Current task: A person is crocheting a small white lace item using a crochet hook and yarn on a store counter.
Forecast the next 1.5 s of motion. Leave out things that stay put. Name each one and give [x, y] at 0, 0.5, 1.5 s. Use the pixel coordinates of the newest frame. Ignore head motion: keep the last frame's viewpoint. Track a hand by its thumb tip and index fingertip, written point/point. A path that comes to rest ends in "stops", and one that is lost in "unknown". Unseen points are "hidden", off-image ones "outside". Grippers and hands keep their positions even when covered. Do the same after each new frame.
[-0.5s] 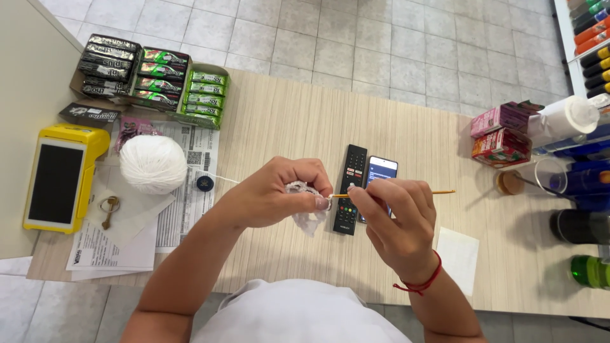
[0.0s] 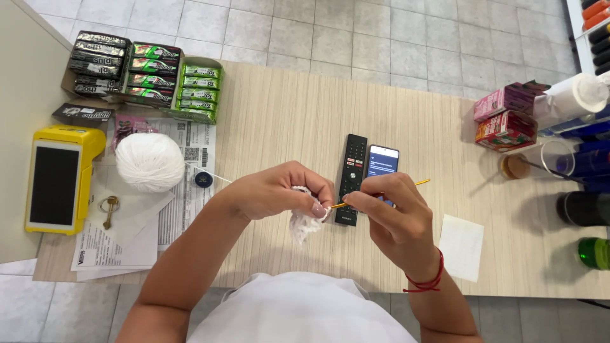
orange-gold crochet hook: [379, 193] [345, 200] [326, 194]
small white crocheted lace piece: [306, 216] [315, 212] [324, 187]
left hand: [324, 215]/[324, 219] [332, 213]/[329, 212] [319, 189]/[323, 189]
right hand: [368, 197]/[349, 202] [348, 198]/[345, 192] [334, 198]/[328, 193]

